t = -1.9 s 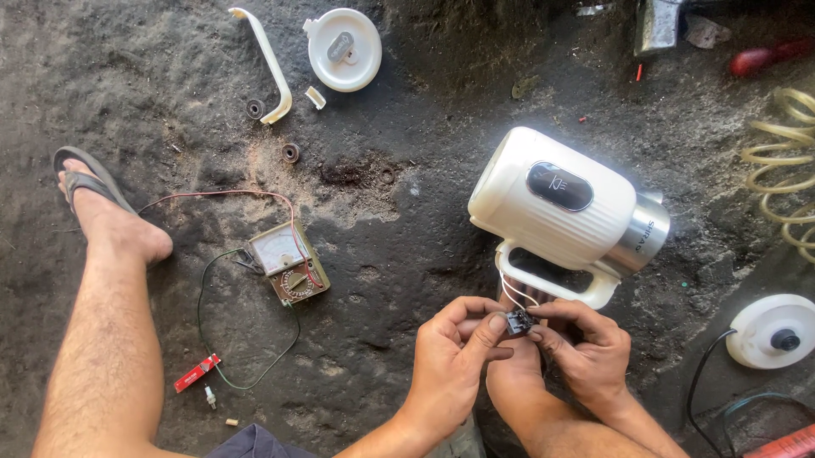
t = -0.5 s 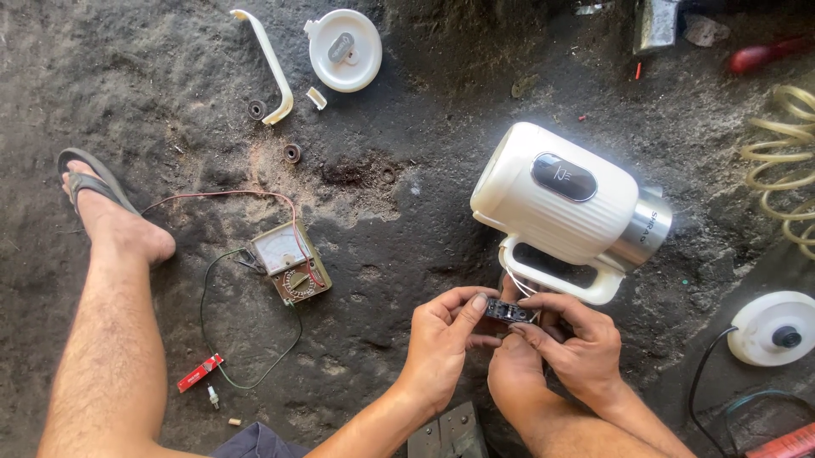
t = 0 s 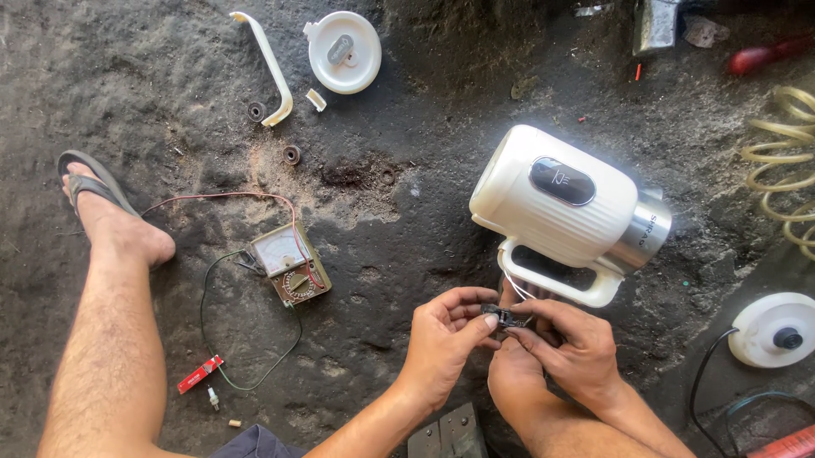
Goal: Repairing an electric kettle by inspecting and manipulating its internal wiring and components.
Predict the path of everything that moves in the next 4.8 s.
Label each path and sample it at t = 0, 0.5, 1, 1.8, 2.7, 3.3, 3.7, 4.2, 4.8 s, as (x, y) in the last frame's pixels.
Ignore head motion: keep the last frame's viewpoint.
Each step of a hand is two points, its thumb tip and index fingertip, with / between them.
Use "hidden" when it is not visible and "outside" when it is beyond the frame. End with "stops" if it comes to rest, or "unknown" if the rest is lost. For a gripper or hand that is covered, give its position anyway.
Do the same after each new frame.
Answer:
white electric kettle: (568, 209) (568, 209) (568, 209) (568, 209) (568, 209) (568, 209) (568, 209) (560, 224) (739, 299)
black switch with white wires: (504, 317) (499, 330) (492, 339) (493, 340) (498, 331) (502, 328) (505, 327) (508, 323) (544, 348)
left hand: (493, 317)/(494, 295) (488, 325)/(488, 323) (482, 325)/(481, 327) (484, 328)/(482, 330) (483, 316)/(489, 321) (487, 313)/(491, 319) (489, 311)/(493, 317) (492, 316)/(494, 311) (530, 338)/(537, 330)
right hand: (513, 331)/(519, 302) (510, 340)/(506, 315) (511, 341)/(507, 319) (518, 341)/(509, 324) (517, 335)/(516, 318) (518, 334)/(519, 316) (521, 330)/(522, 314) (576, 310)/(552, 321) (748, 385)/(741, 373)

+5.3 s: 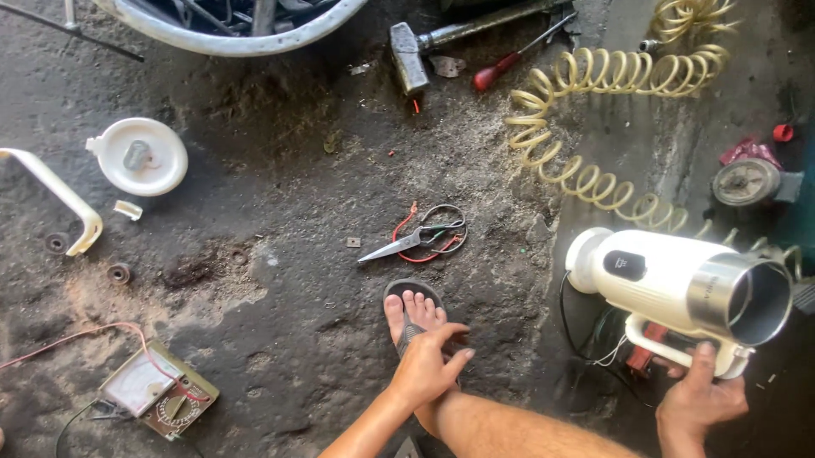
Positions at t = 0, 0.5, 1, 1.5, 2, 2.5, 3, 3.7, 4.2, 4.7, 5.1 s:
white electric kettle: (684, 290) (669, 278) (672, 280) (667, 202) (391, 203) (331, 234) (309, 268) stops
black switch with white wires: hidden hidden hidden hidden (361, 335) (310, 368) (285, 356) (284, 351) (287, 346) stops
left hand: (469, 354)/(465, 330) (458, 343)/(461, 331) (456, 343)/(458, 329) (417, 327)/(424, 325) (370, 376)/(345, 352) (323, 367)/(315, 350) (303, 359)/(304, 355) (302, 359)/(300, 369) (303, 356)/(300, 365) stops
right hand: (704, 347)/(703, 340) (689, 333)/(686, 333) (697, 340)/(699, 334) (719, 281)/(716, 266) (465, 229)/(445, 230) (421, 243)/(402, 249) (396, 315)/(386, 302) (331, 319)/(327, 300) (331, 323)/(335, 319) (326, 318)/(320, 303) (326, 321)/(333, 318)

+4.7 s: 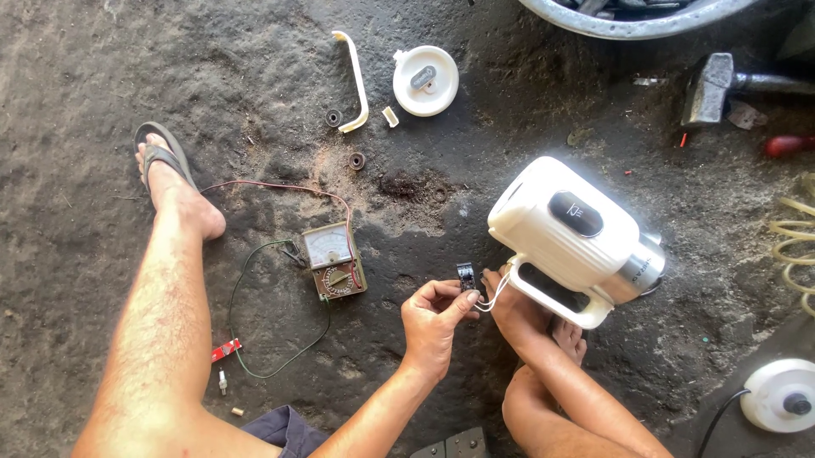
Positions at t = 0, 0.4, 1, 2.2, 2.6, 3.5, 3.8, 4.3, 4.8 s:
black switch with white wires: (467, 279) (469, 280) (468, 278) (494, 296) (484, 307) (486, 310) (480, 309) stops
left hand: (471, 295)/(463, 297) (473, 297)/(464, 299) (471, 294)/(465, 297) (499, 313)/(490, 275) (495, 304)/(495, 299) (496, 305)/(495, 302) stops
right hand: (487, 281)/(491, 267) (485, 283)/(493, 286) (488, 287)/(496, 287) (521, 294)/(515, 287) (511, 305)/(505, 301) (507, 313)/(496, 281) (510, 307)/(509, 287) (505, 309)/(501, 295) (506, 306)/(498, 297)

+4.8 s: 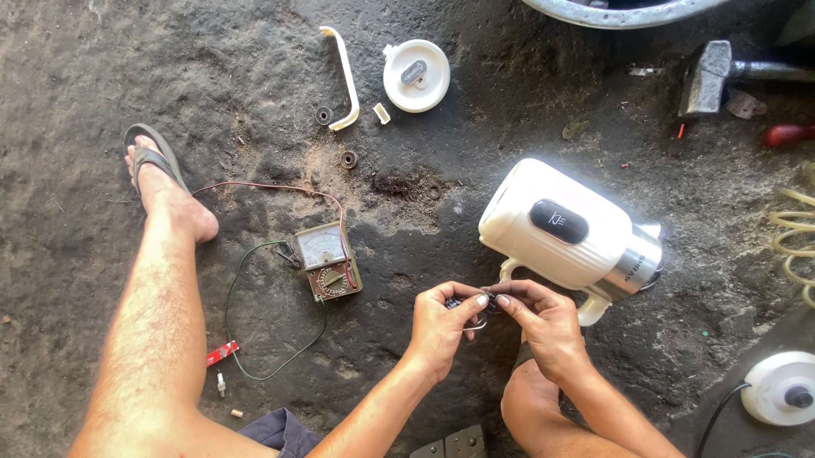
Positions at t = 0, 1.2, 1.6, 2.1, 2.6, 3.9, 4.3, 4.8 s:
black switch with white wires: (469, 303) (473, 299) (471, 301) (473, 304) (476, 306) (488, 302) (498, 306) (502, 311)
left hand: (485, 297)/(483, 297) (483, 295)/(484, 298) (482, 294)/(479, 299) (487, 296)/(485, 299) (492, 306)/(491, 293) (497, 317)/(500, 288) (503, 323)/(501, 292) (491, 306)/(501, 308)
right hand: (500, 300)/(493, 291) (500, 307)/(499, 282) (496, 309)/(496, 290) (499, 297)/(496, 294) (504, 299)/(504, 301) (519, 298)/(515, 294) (521, 296)/(522, 286) (509, 306)/(515, 292)

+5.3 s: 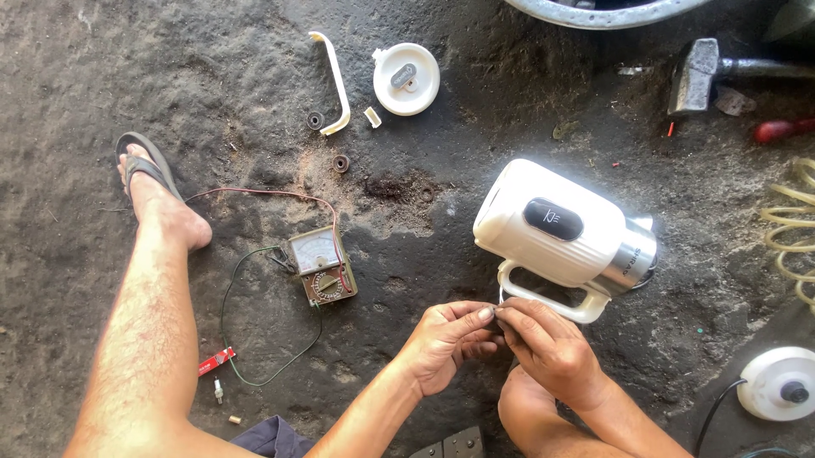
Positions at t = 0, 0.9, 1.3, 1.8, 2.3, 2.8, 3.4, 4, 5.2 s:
black switch with white wires: (497, 318) (493, 319) (495, 321) (496, 322) (496, 323) (495, 328) (465, 338) hidden hidden
small black switch lever piece: hidden hidden hidden hidden hidden (503, 321) (513, 317) (512, 304) (490, 322)
left hand: (485, 309)/(498, 310) (479, 308)/(491, 309) (483, 314)/(495, 309) (483, 311)/(498, 307) (483, 314)/(497, 309) (483, 314)/(496, 314) (456, 319)/(470, 319) (452, 265)/(440, 259) (473, 319)/(468, 307)
right hand: (505, 328)/(503, 309) (507, 329)/(503, 302) (508, 332)/(504, 311) (508, 330)/(501, 306) (512, 324)/(506, 308) (517, 316)/(509, 311) (527, 314)/(523, 309) (524, 300)/(513, 291) (506, 314)/(485, 302)

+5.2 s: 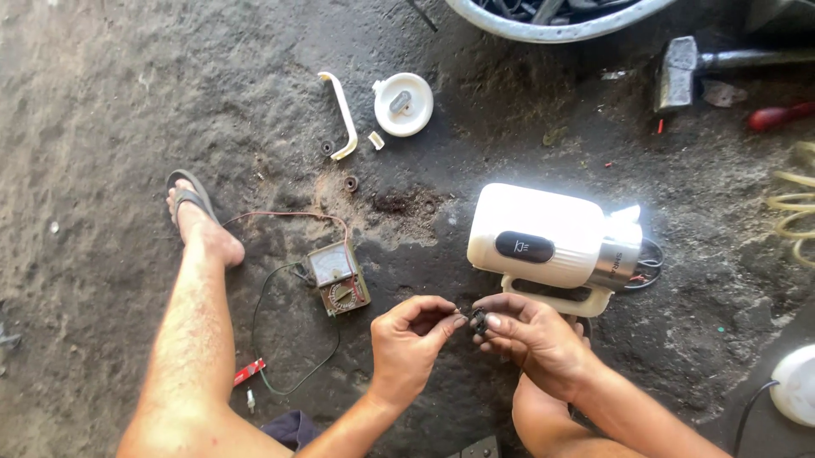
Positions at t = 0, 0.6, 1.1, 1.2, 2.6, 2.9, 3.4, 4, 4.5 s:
small black switch lever piece: (480, 323) (473, 331) (480, 328) (479, 327) (477, 343) (481, 343) (479, 345) (478, 338) (476, 339)
left hand: (459, 318)/(454, 308) (466, 335)/(461, 305) (473, 341)/(468, 310) (472, 339)/(467, 311) (470, 354)/(474, 335) (475, 356)/(474, 334) (476, 358)/(481, 333) (476, 352)/(471, 329) (479, 351)/(474, 329)
right hand: (493, 314)/(477, 306) (477, 337)/(466, 321) (485, 325)/(474, 315) (486, 325)/(474, 314) (488, 344)/(483, 304) (490, 345)/(483, 308) (489, 346)/(481, 309) (489, 338)/(484, 308) (487, 339)/(480, 309)

